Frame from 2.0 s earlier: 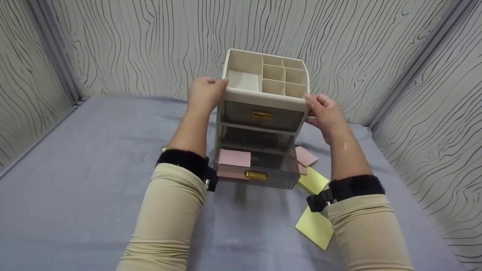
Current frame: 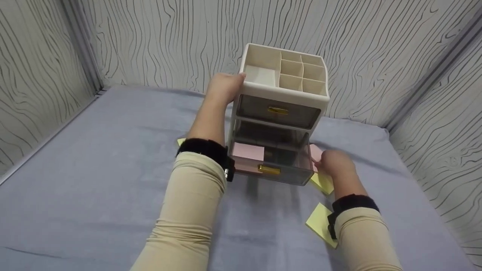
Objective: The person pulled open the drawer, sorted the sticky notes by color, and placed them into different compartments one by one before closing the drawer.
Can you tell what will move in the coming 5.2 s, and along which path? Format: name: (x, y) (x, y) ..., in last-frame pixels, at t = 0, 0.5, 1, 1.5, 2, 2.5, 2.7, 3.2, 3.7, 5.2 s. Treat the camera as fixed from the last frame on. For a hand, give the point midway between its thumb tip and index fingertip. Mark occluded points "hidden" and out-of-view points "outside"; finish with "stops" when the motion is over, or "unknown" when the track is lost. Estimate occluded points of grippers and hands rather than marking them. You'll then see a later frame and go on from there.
pink sticky note pad: (316, 154) (319, 152) (323, 150) (328, 146) (331, 143) (315, 136) (298, 141) (287, 155) (285, 157) (281, 160)
right hand: (326, 172) (330, 165) (340, 159) (348, 152) (354, 150) (336, 144) (319, 147) (304, 162) (302, 162) (298, 161)

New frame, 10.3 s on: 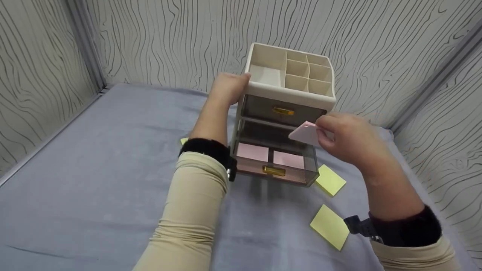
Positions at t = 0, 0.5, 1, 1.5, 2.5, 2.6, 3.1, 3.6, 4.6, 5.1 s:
pink sticky note pad: (306, 134) (286, 146) (284, 157) (283, 158) (281, 157) (281, 157) (281, 157) (281, 157) hidden hidden
translucent drawer with gold handle: (275, 163) (275, 163) (275, 163) (275, 163) (275, 163) (275, 163) (273, 163) (272, 161) (269, 143) (269, 135)
right hand: (326, 138) (304, 150) (303, 163) (298, 171) (296, 168) (295, 169) (285, 184) (284, 180) (280, 157) (279, 146)

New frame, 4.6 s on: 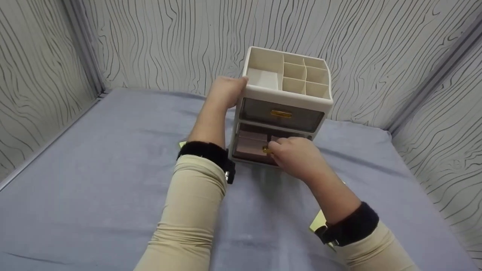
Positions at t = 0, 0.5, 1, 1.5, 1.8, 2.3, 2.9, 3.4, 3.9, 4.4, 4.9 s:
translucent drawer with gold handle: (267, 146) (267, 138) (268, 135) (272, 137) stops
translucent drawer with gold handle: hidden (265, 155) (265, 155) (265, 155) (263, 155) (262, 155) (263, 163) (264, 174) (265, 180) stops
right hand: (279, 159) (278, 149) (278, 144) (277, 149) (273, 160) (275, 162) (274, 175) (275, 189) (276, 199) (274, 200) (303, 189)

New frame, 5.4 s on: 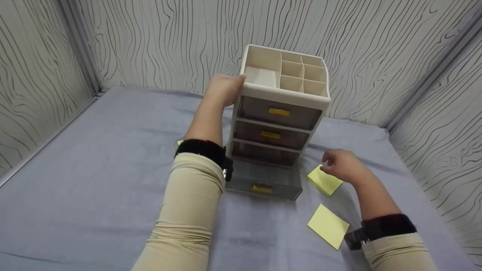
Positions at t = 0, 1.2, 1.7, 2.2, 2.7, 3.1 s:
yellow sticky note pad: (325, 181) (325, 181) (325, 179) (328, 176) (327, 164) hidden
right hand: (328, 173) (333, 187) (334, 182) (340, 176) (339, 165) unknown

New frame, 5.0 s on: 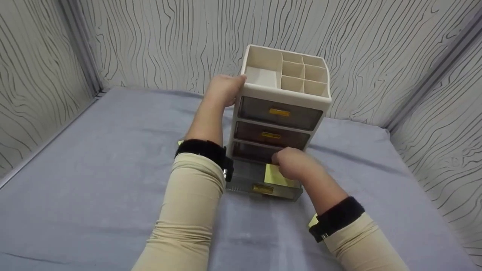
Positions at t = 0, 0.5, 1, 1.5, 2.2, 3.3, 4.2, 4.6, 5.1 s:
yellow sticky note pad: (313, 221) (313, 221) (313, 221) (313, 221) (313, 221) (331, 227) (332, 194) (312, 168) (282, 167)
right hand: (288, 174) (287, 180) (287, 181) (303, 175) (329, 212) (331, 219) (337, 185) (314, 159) (287, 155)

